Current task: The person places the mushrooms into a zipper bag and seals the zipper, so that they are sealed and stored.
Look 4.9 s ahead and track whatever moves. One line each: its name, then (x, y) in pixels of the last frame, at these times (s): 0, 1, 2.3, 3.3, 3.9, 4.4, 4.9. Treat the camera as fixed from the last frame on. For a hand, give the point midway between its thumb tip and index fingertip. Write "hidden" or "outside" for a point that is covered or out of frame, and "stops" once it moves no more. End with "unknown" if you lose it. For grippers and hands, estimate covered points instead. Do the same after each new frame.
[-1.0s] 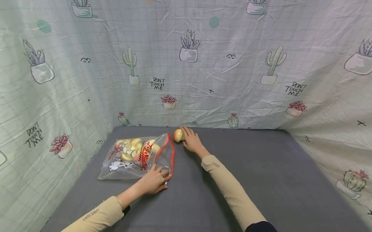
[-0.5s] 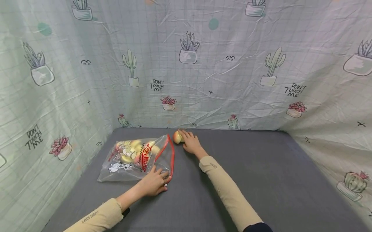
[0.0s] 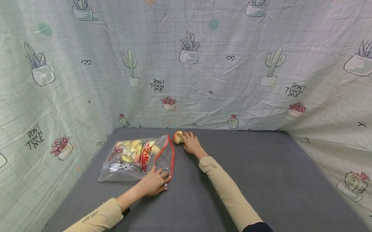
yellow mushroom: (178, 137) (179, 138) (184, 146) (179, 157) (174, 160) (170, 162) (167, 162)
right hand: (179, 139) (177, 141) (183, 147) (177, 159) (172, 161) (169, 163) (166, 162)

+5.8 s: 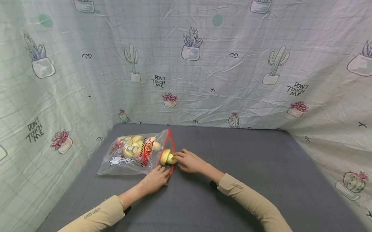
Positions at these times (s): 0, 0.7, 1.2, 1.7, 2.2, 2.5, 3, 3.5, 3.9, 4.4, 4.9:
yellow mushroom: (167, 158) (166, 157) (162, 157) (159, 157) (157, 156) (156, 156) (155, 155) stops
left hand: (168, 181) (168, 181) (168, 181) (168, 181) (169, 180) (169, 180) (168, 180) (166, 179) (163, 177) stops
right hand: (174, 163) (175, 163) (170, 165) (168, 165) (164, 163) (163, 163) (160, 164) stops

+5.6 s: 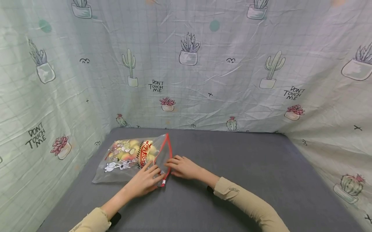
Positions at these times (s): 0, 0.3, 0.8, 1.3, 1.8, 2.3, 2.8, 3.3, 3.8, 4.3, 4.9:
right hand: (166, 171) (166, 172) (165, 174) (164, 178) (162, 176) (161, 177) (160, 178) (160, 178) (160, 177) stops

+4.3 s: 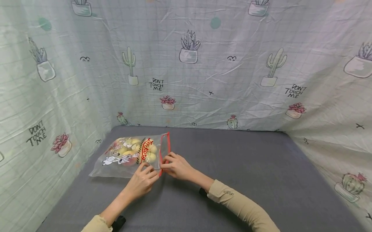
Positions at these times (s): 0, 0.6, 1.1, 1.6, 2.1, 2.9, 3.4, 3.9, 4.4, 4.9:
right hand: (160, 171) (160, 172) (161, 172) (160, 173) (160, 172) (161, 168) (162, 163) (162, 160) (163, 157) (163, 156)

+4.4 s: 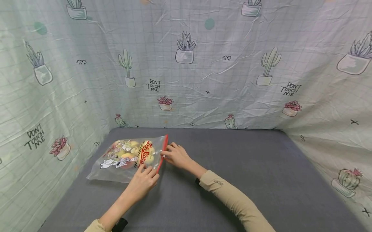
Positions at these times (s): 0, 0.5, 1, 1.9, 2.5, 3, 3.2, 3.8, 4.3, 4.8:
left hand: (154, 180) (152, 180) (152, 180) (149, 180) (146, 184) (144, 184) stops
right hand: (161, 158) (161, 156) (162, 155) (162, 151) (163, 150) (164, 150) (165, 150) (166, 148) stops

